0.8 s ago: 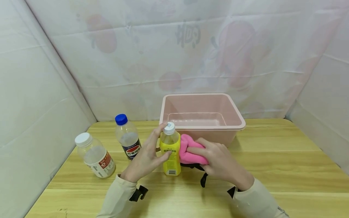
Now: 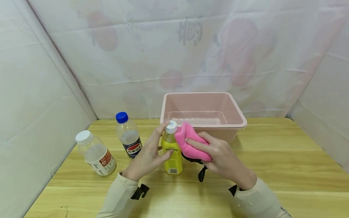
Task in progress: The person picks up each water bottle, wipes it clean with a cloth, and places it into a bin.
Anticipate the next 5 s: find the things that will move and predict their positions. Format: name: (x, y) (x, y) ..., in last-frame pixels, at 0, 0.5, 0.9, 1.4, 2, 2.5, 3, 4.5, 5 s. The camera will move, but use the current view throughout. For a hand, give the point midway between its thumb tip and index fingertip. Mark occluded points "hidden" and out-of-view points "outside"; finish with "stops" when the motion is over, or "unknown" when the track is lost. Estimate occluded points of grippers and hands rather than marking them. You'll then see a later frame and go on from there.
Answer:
pink cloth with black trim: (192, 144) (192, 153) (192, 164) (193, 158) (193, 143) (201, 138) (204, 136) (191, 144) (191, 145)
right hand: (201, 148) (202, 160) (200, 169) (201, 163) (202, 147) (211, 143) (214, 140) (196, 150) (199, 145)

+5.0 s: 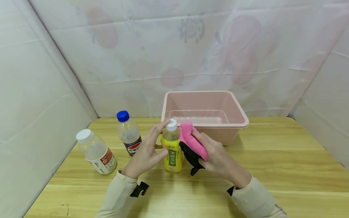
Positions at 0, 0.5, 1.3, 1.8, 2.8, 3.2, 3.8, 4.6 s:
pink cloth with black trim: (193, 145) (192, 144) (193, 143) (191, 161) (197, 141) (194, 141) (194, 143) (191, 164)
right hand: (200, 144) (197, 147) (204, 147) (202, 164) (206, 145) (201, 145) (202, 148) (203, 165)

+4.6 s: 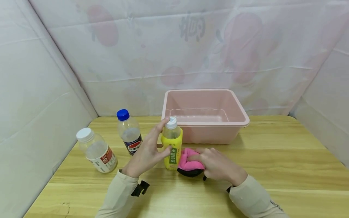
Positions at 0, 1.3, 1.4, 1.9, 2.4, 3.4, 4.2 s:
pink cloth with black trim: (191, 162) (194, 139) (194, 139) (194, 144) (191, 160) (195, 145) (195, 145)
right hand: (203, 164) (198, 146) (199, 146) (204, 148) (206, 164) (205, 147) (205, 149)

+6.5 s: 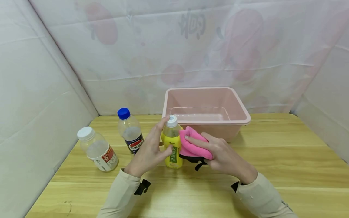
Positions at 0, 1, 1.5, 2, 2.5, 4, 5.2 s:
pink cloth with black trim: (195, 145) (195, 159) (196, 144) (196, 143) (196, 143) (200, 139) (193, 139)
right hand: (203, 147) (200, 158) (203, 145) (203, 145) (204, 145) (210, 142) (202, 143)

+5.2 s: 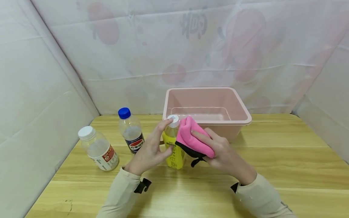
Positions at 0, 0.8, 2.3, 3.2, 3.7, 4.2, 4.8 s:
pink cloth with black trim: (194, 139) (194, 149) (195, 140) (196, 146) (193, 161) (194, 161) (196, 141)
right hand: (203, 143) (202, 156) (206, 143) (206, 152) (203, 165) (203, 164) (206, 146)

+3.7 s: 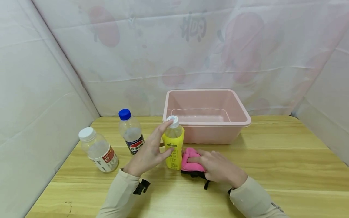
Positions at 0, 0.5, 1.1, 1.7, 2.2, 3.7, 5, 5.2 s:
pink cloth with black trim: (193, 162) (194, 162) (196, 143) (194, 142) (196, 148) (196, 146) stops
right hand: (203, 167) (203, 166) (206, 147) (205, 147) (204, 154) (206, 150) stops

